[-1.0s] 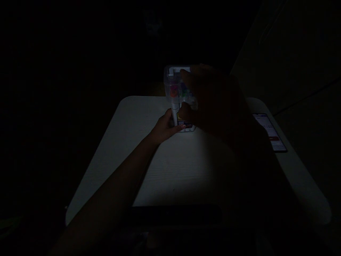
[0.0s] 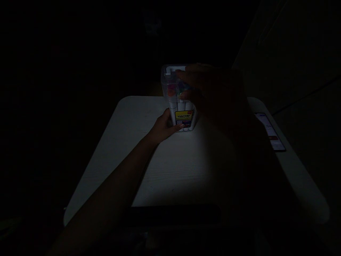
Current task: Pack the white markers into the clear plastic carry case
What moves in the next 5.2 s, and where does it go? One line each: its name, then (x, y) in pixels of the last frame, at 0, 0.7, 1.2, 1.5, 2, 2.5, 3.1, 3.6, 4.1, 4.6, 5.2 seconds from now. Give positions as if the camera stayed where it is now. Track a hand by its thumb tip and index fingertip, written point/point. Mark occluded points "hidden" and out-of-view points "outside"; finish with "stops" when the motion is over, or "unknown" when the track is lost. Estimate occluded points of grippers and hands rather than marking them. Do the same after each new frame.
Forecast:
right hand: (184, 91)/(173, 74) (184, 91)/(175, 72) (187, 90)/(175, 72) (181, 95)/(173, 71) (195, 101)/(183, 67) (191, 100)/(184, 69) (197, 98)/(190, 71) (195, 106)/(187, 71) (196, 104)/(183, 70) (191, 105)/(181, 69) (190, 103)/(181, 69)

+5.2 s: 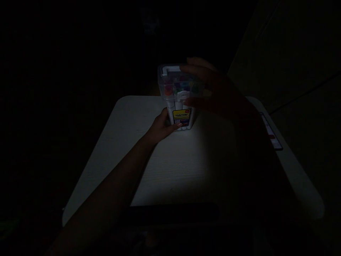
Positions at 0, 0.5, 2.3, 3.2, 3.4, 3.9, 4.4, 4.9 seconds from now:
left hand: (181, 126)/(177, 112) (181, 125)/(177, 111) (182, 126)/(177, 111) (161, 112)/(158, 106) (163, 111)/(157, 105) (162, 112)/(157, 105) (145, 104)/(148, 106) (149, 104)/(152, 107)
right hand: (187, 104)/(178, 69) (178, 98)/(177, 68) (195, 109)/(196, 101) unknown

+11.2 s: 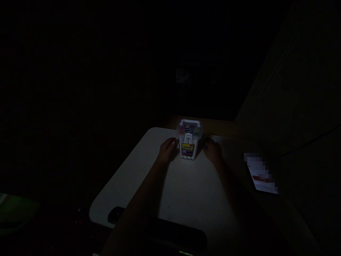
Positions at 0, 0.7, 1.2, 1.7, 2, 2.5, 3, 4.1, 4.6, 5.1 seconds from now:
clear plastic marker carry case: (189, 140) (188, 141) (189, 141) (191, 141) (192, 141) (196, 145) (199, 148) stops
right hand: (205, 145)/(203, 142) (196, 140)/(190, 134) (195, 139)/(190, 136) (191, 140)/(192, 141) (192, 141)/(192, 133) (204, 132)/(211, 115) (213, 127)/(223, 111) unknown

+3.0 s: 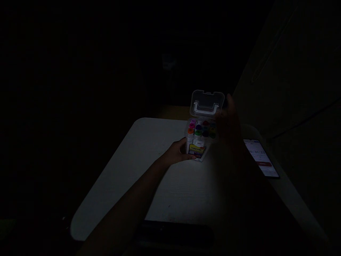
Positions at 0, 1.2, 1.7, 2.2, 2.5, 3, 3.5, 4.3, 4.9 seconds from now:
left hand: (197, 160)/(194, 144) (197, 158)/(193, 145) (197, 159)/(195, 142) (196, 160)/(196, 140) (196, 157)/(194, 139) (194, 156)/(191, 139) stops

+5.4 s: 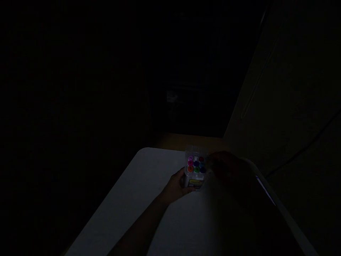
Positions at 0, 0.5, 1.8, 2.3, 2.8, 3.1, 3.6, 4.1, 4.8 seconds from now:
clear plastic marker carry case: (196, 173) (194, 167) stops
white marker: hidden (250, 144) (215, 176) (213, 177) stops
right hand: (215, 161)/(210, 157) (241, 170)/(239, 164) (214, 175)/(214, 169) unknown

